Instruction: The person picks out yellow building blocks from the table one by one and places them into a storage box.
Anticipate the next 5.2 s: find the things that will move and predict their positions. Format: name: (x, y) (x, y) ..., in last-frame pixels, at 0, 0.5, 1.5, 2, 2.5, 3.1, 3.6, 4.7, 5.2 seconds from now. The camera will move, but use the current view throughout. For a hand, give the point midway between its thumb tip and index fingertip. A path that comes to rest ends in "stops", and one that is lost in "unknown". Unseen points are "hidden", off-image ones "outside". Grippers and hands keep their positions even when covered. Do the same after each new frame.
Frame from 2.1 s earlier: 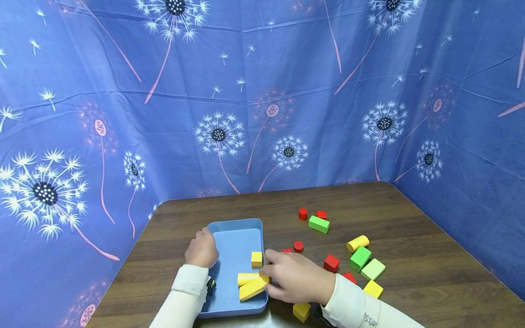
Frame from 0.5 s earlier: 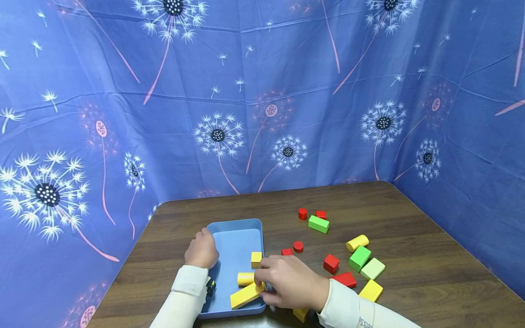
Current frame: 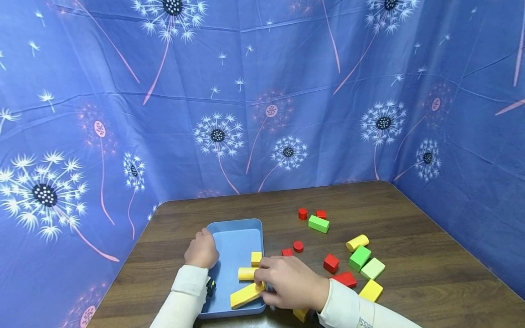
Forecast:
right hand: (267, 295) (269, 295) (275, 284) (286, 274) (299, 264) (317, 248) (336, 237) (349, 241) (348, 247)

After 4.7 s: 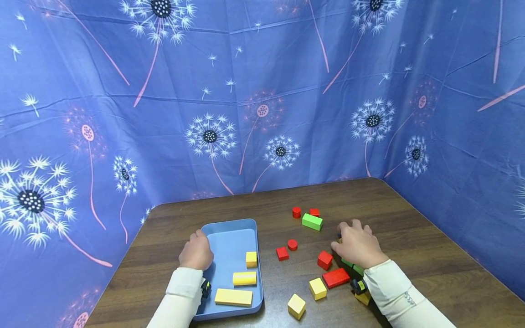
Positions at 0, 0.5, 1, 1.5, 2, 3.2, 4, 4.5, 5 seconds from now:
yellow cylinder block: hidden hidden (340, 240) (341, 240) (341, 237) (341, 232) (341, 230) (339, 225) (336, 223)
right hand: (343, 238) (343, 244) (344, 245) (346, 243) (346, 240) (342, 235) (341, 230) (343, 225) (340, 224)

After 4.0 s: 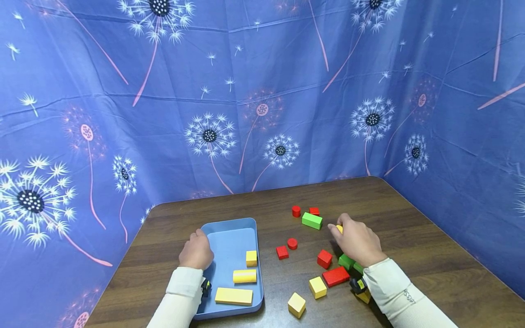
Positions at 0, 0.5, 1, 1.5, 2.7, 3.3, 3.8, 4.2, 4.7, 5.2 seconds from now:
yellow cylinder block: (340, 229) (338, 224) (336, 222) (331, 222) (307, 235) (296, 241) (277, 250) (257, 262) (247, 266) (241, 266)
right hand: (341, 229) (343, 224) (340, 223) (331, 224) (305, 238) (293, 246) (275, 254) (257, 266) (249, 268) (245, 268)

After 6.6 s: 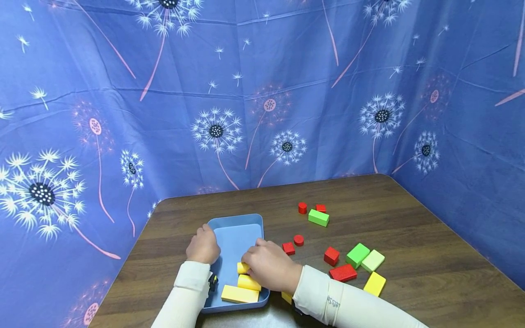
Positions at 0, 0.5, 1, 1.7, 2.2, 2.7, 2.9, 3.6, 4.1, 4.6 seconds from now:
right hand: (249, 272) (251, 272) (264, 278) (280, 288) (297, 281) (318, 283) (322, 283) (327, 288) (327, 287) (320, 291)

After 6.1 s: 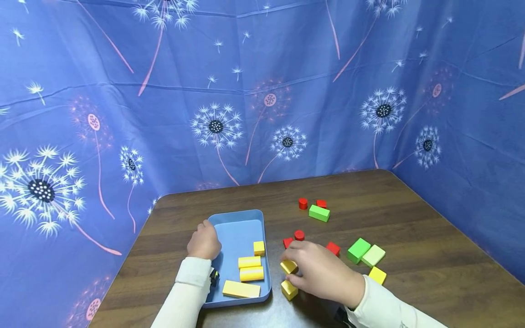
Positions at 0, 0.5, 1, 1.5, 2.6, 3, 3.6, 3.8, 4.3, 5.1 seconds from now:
yellow cube block: (289, 265) (275, 263) (262, 261) (259, 252) (247, 245) (243, 245) (242, 248) (243, 251) stops
right hand: (289, 274) (274, 269) (262, 268) (259, 260) (248, 250) (244, 251) (244, 253) (244, 254) (245, 254) (265, 257)

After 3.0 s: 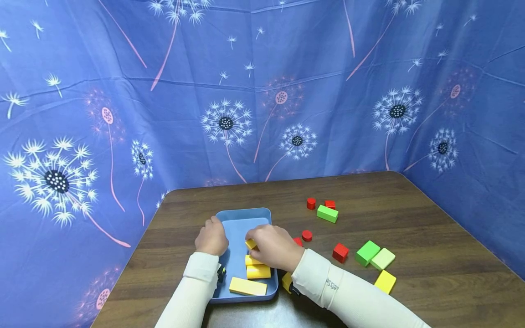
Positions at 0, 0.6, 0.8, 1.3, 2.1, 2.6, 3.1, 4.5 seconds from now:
yellow cube block: (288, 282) (288, 282) (288, 282) (288, 282) (288, 282) (288, 282) (288, 282) (303, 283)
right hand: (252, 249) (251, 251) (252, 253) (253, 253) (273, 256) (286, 267) (296, 270) (299, 291)

